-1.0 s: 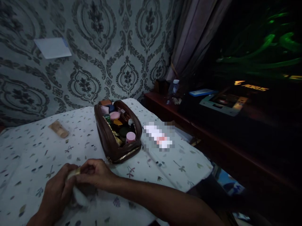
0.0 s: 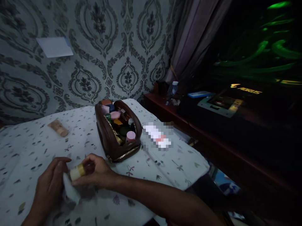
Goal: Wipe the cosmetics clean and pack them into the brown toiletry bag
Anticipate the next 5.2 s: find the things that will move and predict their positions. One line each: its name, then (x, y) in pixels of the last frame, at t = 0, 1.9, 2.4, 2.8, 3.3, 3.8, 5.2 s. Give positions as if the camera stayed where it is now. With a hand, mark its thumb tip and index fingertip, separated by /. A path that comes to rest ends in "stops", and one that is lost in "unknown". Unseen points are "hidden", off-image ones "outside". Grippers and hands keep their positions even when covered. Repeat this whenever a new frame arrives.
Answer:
small cream jar with gold lid: (77, 172) (74, 178) (98, 142) (119, 121) (117, 125) (120, 123) (109, 130)
white wipe: (70, 190) (65, 200) (69, 194) (76, 186) (77, 185) (87, 177) hidden
left hand: (65, 161)/(69, 162) (68, 163)/(74, 166) (74, 163)/(73, 177) (82, 158)/(77, 177) (85, 159)/(81, 177) (87, 154)/(86, 165) (110, 134)/(115, 125)
right hand: (70, 192)/(80, 167) (75, 185)/(68, 172) (95, 151)/(94, 134) (121, 125)/(118, 118) (119, 127)/(117, 124) (120, 125)/(119, 120) (121, 137)/(116, 136)

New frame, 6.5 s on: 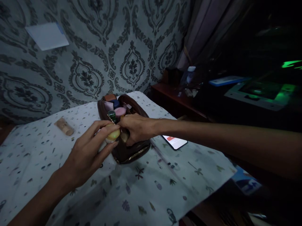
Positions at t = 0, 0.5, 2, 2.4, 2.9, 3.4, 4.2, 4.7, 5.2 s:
small cream jar with gold lid: (112, 134) (113, 135) (125, 124) (125, 135) stops
white wipe: hidden hidden (107, 138) (109, 142) (110, 146) (109, 144) (82, 147) (87, 160) (87, 164)
left hand: (114, 139)/(120, 128) (114, 139)/(120, 128) (113, 136)/(107, 114) (110, 137)/(111, 119) (111, 138)/(113, 122) (111, 137)/(113, 122) (82, 135)/(82, 127) (85, 143)/(86, 138) (87, 147)/(89, 144)
right hand: (127, 143)/(122, 137) (131, 144)/(127, 141) (124, 129)/(128, 124) (128, 140)/(128, 135) (128, 135)/(126, 138) (128, 132)/(123, 137) (134, 115)/(125, 119) (125, 142)/(119, 138) (128, 144)/(123, 134)

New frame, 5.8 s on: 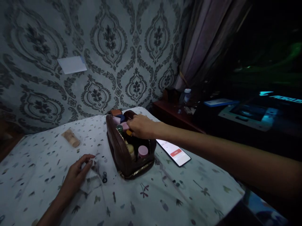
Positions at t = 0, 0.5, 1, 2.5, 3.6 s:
white wipe: (93, 176) (94, 176) (84, 171) hidden (61, 188)
beige cosmetic tube: (71, 138) (71, 138) (71, 138) (89, 180) (90, 181)
left hand: (94, 159)/(95, 158) (94, 160)/(95, 158) (84, 154)/(87, 152) (55, 208)/(68, 187) (56, 192)/(65, 177)
right hand: (131, 131)/(131, 128) (130, 136)/(129, 131) (128, 125)/(129, 128) (99, 188)/(94, 178) (97, 189)/(93, 175)

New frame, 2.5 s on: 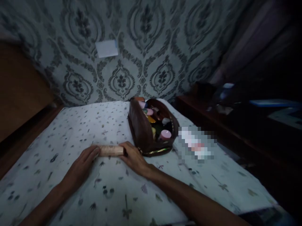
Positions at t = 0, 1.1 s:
left hand: (89, 160)/(99, 149) (89, 151)/(94, 142)

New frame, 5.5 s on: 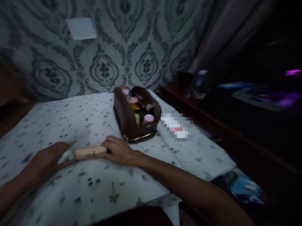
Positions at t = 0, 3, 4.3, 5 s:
beige cosmetic tube: (90, 153) (97, 148) (95, 150) (91, 150)
right hand: (97, 157)/(102, 150) (98, 154)/(97, 144) (96, 152)/(96, 145) (95, 146)/(99, 145)

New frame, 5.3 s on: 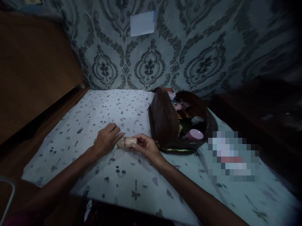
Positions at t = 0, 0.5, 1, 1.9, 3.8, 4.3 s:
white wipe: hidden hidden (108, 131) (131, 134) (122, 128) (121, 130)
beige cosmetic tube: (126, 143) (130, 138) (122, 139) (127, 121) (125, 124) (124, 125)
left hand: (124, 132)/(120, 135) (122, 129)/(120, 131) (111, 119)/(112, 121) (130, 133)/(138, 126) (126, 124)/(127, 124) (125, 124)/(129, 122)
right hand: (132, 144)/(133, 139) (136, 144)/(138, 135) (136, 148)/(135, 140) (129, 132)/(128, 131) (124, 136)/(122, 133) (129, 132)/(127, 129)

